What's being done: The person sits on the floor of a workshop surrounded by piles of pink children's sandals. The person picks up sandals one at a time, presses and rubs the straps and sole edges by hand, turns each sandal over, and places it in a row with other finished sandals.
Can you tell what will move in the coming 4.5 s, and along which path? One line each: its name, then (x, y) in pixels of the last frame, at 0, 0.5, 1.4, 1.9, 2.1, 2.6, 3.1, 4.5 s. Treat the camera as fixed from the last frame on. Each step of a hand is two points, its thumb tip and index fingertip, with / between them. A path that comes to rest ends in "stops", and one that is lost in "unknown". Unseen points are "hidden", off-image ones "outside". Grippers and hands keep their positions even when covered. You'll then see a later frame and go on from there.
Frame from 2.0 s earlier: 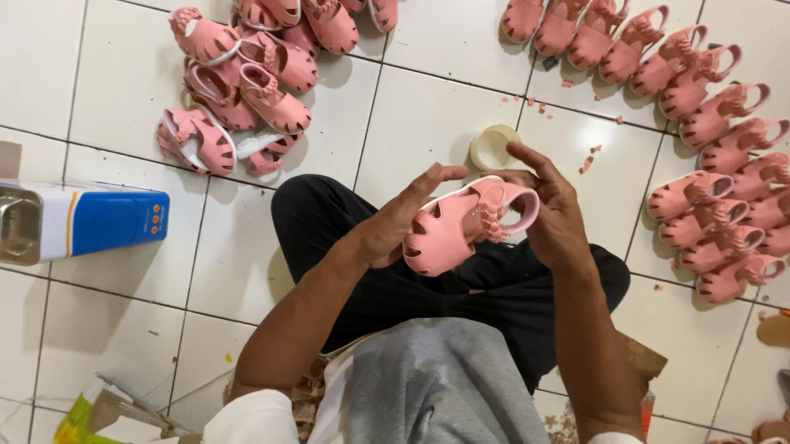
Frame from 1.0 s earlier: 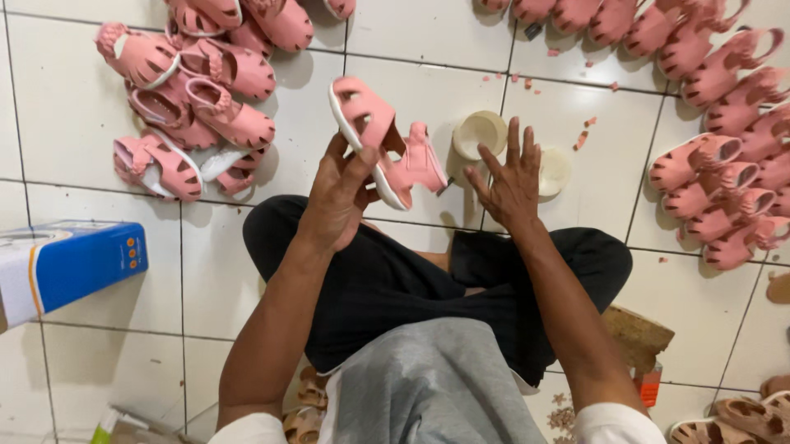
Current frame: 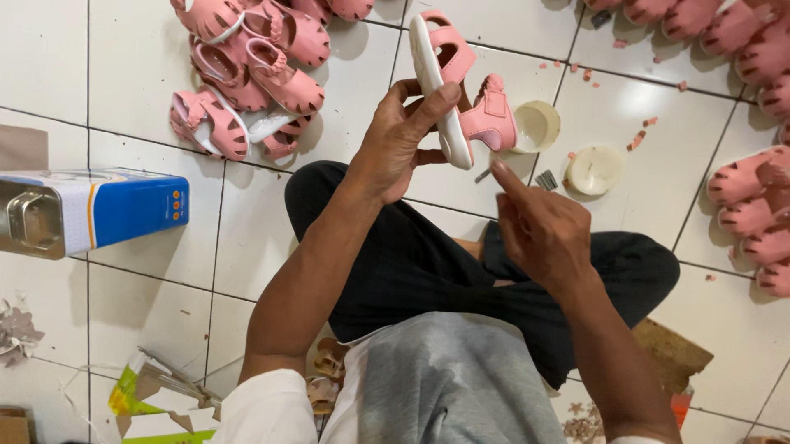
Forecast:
pink child's sandal with white sole: (459, 92) (461, 113) (440, 117) (446, 115) (444, 115) (450, 123) (423, 125) (444, 140)
left hand: (444, 92)/(437, 84) (456, 122)/(444, 105) (428, 111)/(424, 103) (428, 121)/(425, 105) (429, 124)/(425, 104) (445, 139)/(433, 111) (409, 128)/(413, 115) (438, 156)/(427, 129)
right hand: (503, 197)/(499, 162) (492, 187)/(488, 150) (519, 153)/(533, 136) (512, 143)/(517, 135) (512, 164)/(524, 150) (479, 197)/(482, 163) (520, 156)/(542, 125) (479, 215)/(477, 194)

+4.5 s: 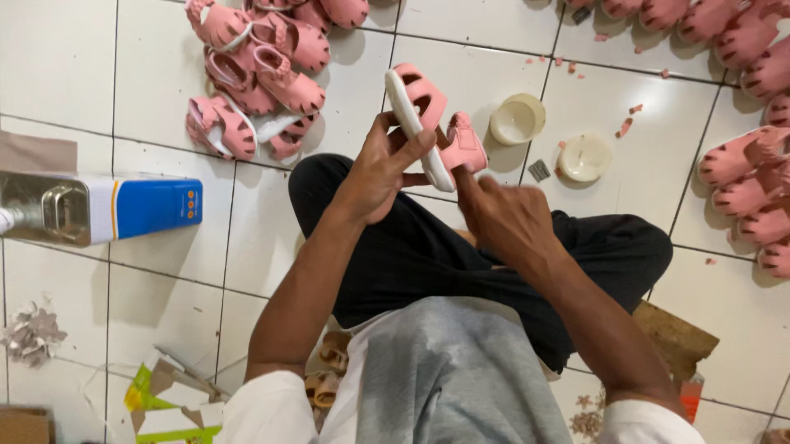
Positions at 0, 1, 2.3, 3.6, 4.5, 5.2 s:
pink child's sandal with white sole: (433, 128) (469, 213) (481, 182) (711, 121) (713, 122) (718, 120)
left hand: (423, 134)/(416, 116) (461, 211)/(466, 174) (450, 173)/(470, 167) (452, 175)/(454, 177) (454, 188)/(454, 184) (579, 234)/(596, 182)
right hand: (468, 195)/(464, 173) (470, 233)/(478, 194) (474, 242)/(514, 197) (699, 166)/(755, 134) (666, 144)/(726, 104) (711, 143)/(605, 88)

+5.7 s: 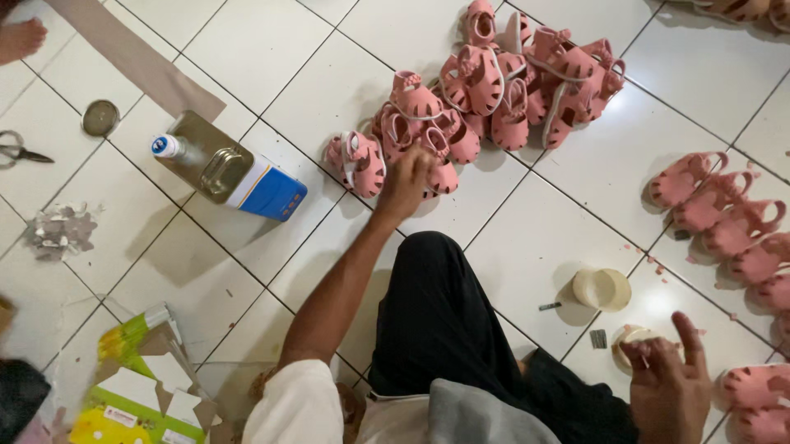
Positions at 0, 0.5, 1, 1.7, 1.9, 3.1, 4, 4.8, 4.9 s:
pink child's sandal with white sole: (416, 96) (416, 101) (551, 191) (602, 297) (594, 305) (563, 286) (573, 309) (581, 332) (579, 329)
left hand: (438, 156)/(435, 163) (444, 118)/(422, 63) (536, 253)/(549, 191) (577, 272)/(611, 277) (577, 278)/(593, 276) (564, 302)/(573, 274) (573, 331)/(595, 299) (583, 352)/(605, 324) (581, 349)/(601, 322)
right hand: (666, 343)/(678, 323) (614, 330)/(639, 313) (596, 270)/(623, 244) (634, 337)/(699, 318) (647, 349)/(737, 350) (588, 316)/(615, 300) (644, 383)/(628, 325) (589, 380)/(601, 328) (595, 380)/(609, 329)

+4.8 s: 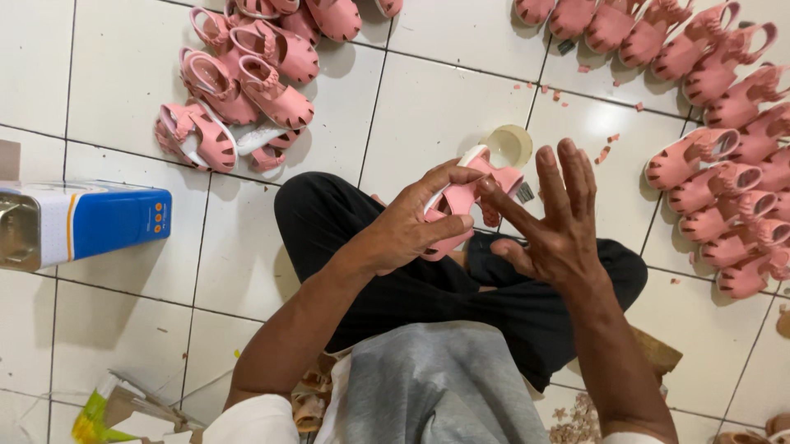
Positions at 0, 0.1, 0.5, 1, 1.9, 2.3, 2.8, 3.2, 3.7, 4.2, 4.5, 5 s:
pink child's sandal with white sole: (467, 201) (467, 199) (472, 203) (469, 202) (465, 203) (481, 159) (436, 131) (427, 102) (440, 117) (443, 135) (443, 141) (449, 141)
left hand: (470, 222)/(484, 181) (469, 219)/(483, 181) (474, 224)/(488, 180) (472, 225)/(487, 175) (427, 155)/(446, 136) (464, 205)/(446, 124) (416, 122)/(425, 114) (408, 91)/(406, 90) (430, 112)/(413, 99) (439, 135)/(419, 115) (441, 140)/(421, 121) (443, 141)/(424, 121)
right hand: (489, 246)/(486, 187) (494, 243)/(493, 184) (497, 243)/(495, 184) (512, 220)/(517, 168) (510, 181)/(534, 121) (508, 175)/(512, 136) (483, 164)/(501, 136) (485, 163)/(503, 159) (488, 213)/(486, 183) (480, 198)/(472, 169) (474, 196)/(469, 174) (475, 203)/(476, 194)

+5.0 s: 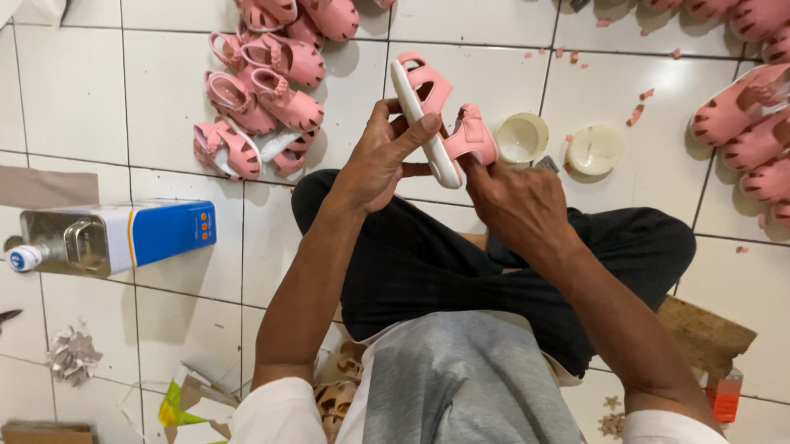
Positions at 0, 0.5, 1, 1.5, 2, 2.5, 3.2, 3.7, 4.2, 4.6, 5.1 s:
pink child's sandal with white sole: (441, 120) (429, 117) (433, 119) (443, 124) (437, 126) (430, 127) (440, 140) (438, 182) (468, 187) (479, 188) (480, 159)
left hand: (428, 120)/(419, 104) (412, 110)/(409, 102) (414, 112)/(412, 104) (430, 123)/(425, 108) (420, 126)/(417, 109) (411, 123)/(412, 114) (426, 145)/(421, 122) (442, 229)/(410, 151) (462, 195)/(449, 138) (423, 162)/(445, 140) (424, 141)/(460, 129)
right hand: (478, 180)/(477, 170) (508, 155)/(520, 142) (503, 168)/(517, 153) (481, 182)/(473, 154) (494, 196)/(484, 171) (516, 154)/(524, 154) (476, 199)/(464, 169) (482, 194)/(509, 136) (475, 213)/(480, 175) (494, 197)/(521, 155) (479, 219)/(520, 167)

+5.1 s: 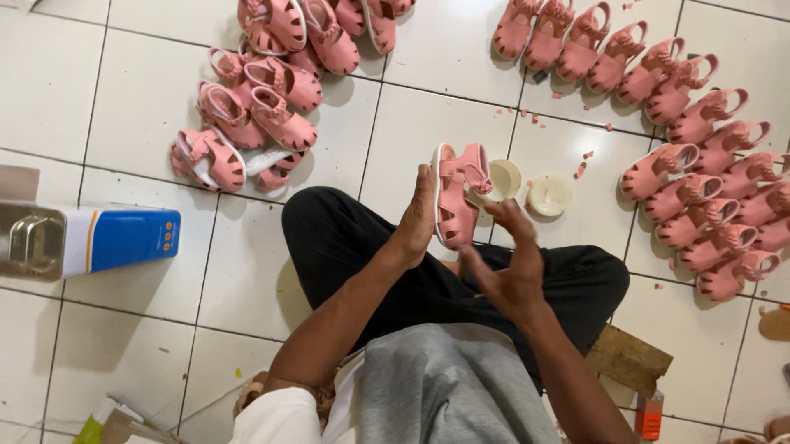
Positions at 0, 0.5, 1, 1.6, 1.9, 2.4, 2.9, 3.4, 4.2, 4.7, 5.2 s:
pink child's sandal with white sole: (459, 195) (515, 189) (637, 149) (626, 149) stops
pink child's sandal with white sole: (283, 120) (283, 120) (283, 120) (283, 120) (283, 120) (283, 120) (283, 120) (283, 120) (283, 120) (276, 117) (384, 167)
small cream glue cup: (500, 180) (500, 180) (500, 180) (500, 180) (500, 180) (500, 180) (481, 169) (478, 163) stops
left hand: (419, 172)/(445, 167) (467, 183)/(472, 176) (423, 199)/(424, 202) (448, 171)/(464, 181) (502, 203)/(518, 221) (361, 142)/(360, 139) (357, 130)/(353, 120) (376, 327)/(376, 315) (312, 359)/(315, 347) (270, 110)/(268, 82) (365, 158)/(370, 137)
right hand: (465, 244)/(507, 201) (503, 228)/(537, 192) (613, 161)/(645, 123) (610, 194)/(656, 165) (619, 184)/(662, 162) (525, 182)/(563, 137) (462, 185)/(503, 128) (482, 182)/(527, 139) (480, 179)/(529, 135) (498, 198)/(546, 159) (411, 205)/(449, 142)

